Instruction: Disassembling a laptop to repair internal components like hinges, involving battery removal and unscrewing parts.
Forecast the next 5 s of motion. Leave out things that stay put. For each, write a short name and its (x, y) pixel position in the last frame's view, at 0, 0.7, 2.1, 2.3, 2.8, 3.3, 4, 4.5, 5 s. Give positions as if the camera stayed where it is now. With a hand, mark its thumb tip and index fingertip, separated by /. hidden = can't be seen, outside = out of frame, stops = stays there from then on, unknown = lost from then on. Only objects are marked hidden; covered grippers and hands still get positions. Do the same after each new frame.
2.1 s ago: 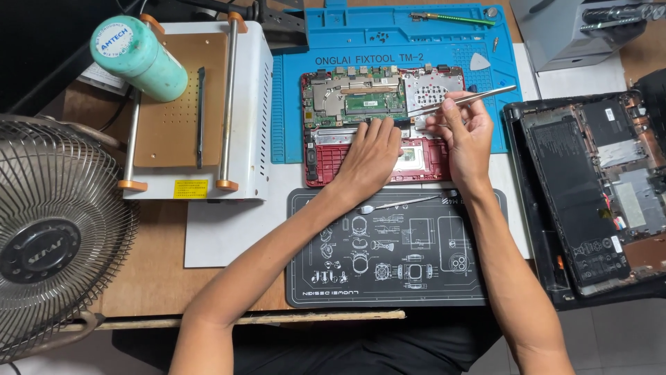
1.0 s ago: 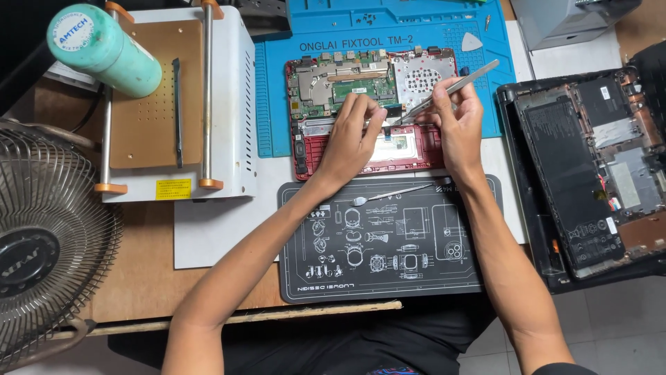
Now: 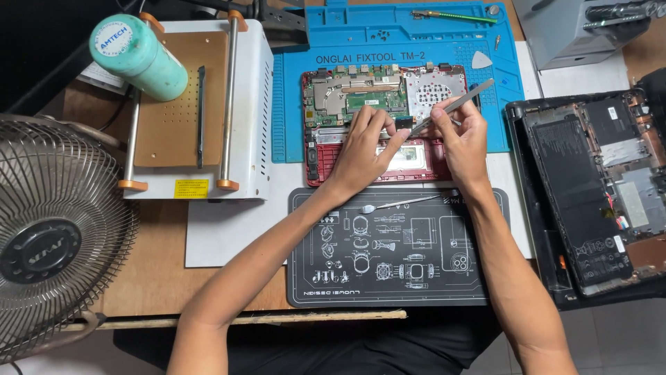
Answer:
metal tweezers: (452, 106) (453, 106) (456, 107) (456, 107) (472, 104) (464, 107) (467, 108) (566, 95) (562, 87)
small black ribbon cable: hidden hidden hidden hidden (386, 98) (378, 101) (378, 99) (511, 57) (508, 72)
left hand: (407, 134)/(392, 137) (408, 136)/(390, 138) (408, 138)/(391, 139) (409, 138)/(392, 139) (408, 138)/(401, 122) (408, 137)/(394, 126) (398, 125)/(396, 116) stops
right hand: (436, 107)/(436, 106) (435, 106)/(436, 106) (442, 103)/(443, 104) (440, 104)/(442, 104) (459, 97)/(460, 99) (453, 101)/(454, 103) (448, 103)/(451, 103) (546, 74)/(549, 80) (541, 75)/(546, 84)

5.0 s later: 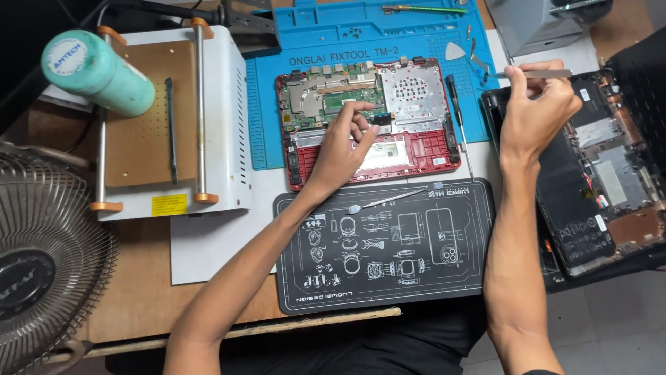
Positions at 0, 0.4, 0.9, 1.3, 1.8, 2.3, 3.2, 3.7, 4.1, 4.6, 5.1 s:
metal tweezers: (533, 74) (532, 74) (504, 84) (466, 99) (446, 95) (382, 127) (311, 148) (298, 142) stops
left hand: (376, 128)/(373, 110) (376, 129)/(373, 112) (375, 131)/(374, 114) (368, 143)/(371, 125) (299, 157)/(298, 141) (288, 168)/(283, 135) (294, 145)/(293, 135) stops
right hand: (511, 63)/(517, 72) (517, 66)/(523, 68) (490, 72)/(491, 65) (445, 93)/(445, 84) (441, 91)/(429, 89) (354, 137)/(358, 129) (331, 145)/(315, 139) (317, 141)/(303, 132) stops

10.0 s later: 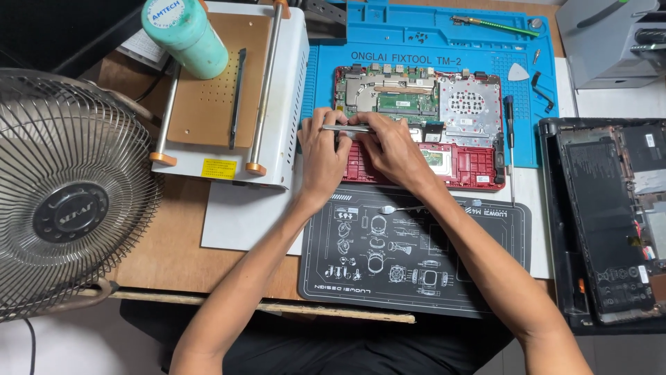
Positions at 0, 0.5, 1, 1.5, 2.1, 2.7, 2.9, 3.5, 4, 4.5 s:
metal tweezers: (348, 128) (347, 127) (345, 128) (347, 130) (388, 161) (404, 159) (400, 158) (398, 159) (393, 155) (390, 153)
right hand: (361, 137)/(351, 122) (361, 137)/(350, 122) (364, 138)/(350, 126) (363, 136)/(352, 114) (382, 152)/(382, 142) (386, 145)/(384, 141) (386, 147)/(384, 135) (384, 145)/(373, 136) (376, 149)/(370, 143) (374, 148)/(369, 145)

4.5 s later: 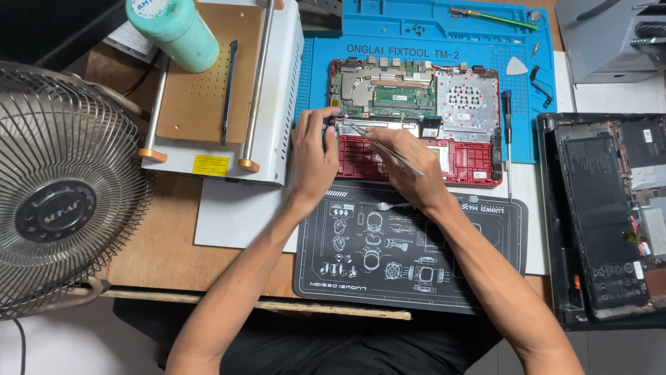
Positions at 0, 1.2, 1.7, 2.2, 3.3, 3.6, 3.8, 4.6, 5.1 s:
metal tweezers: (386, 149) (372, 149) (368, 150) (372, 148) (378, 149) (378, 149) (377, 149) (381, 148) (389, 145)
left hand: (327, 129)/(339, 112) (325, 130)/(339, 113) (327, 130)/(339, 112) (330, 129)/(341, 112) (340, 143)/(345, 121) stops

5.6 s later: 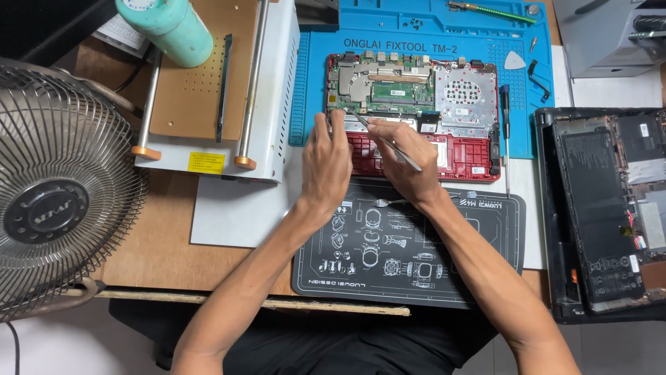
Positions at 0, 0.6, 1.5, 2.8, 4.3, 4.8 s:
metal tweezers: (387, 141) (386, 140) (386, 140) (397, 140) (395, 119) (380, 126)
right hand: (370, 133)/(366, 134) (370, 133)/(368, 133) (375, 133)/(374, 132) (380, 133)/(379, 130) (413, 123)/(399, 118) (404, 126)/(390, 121)

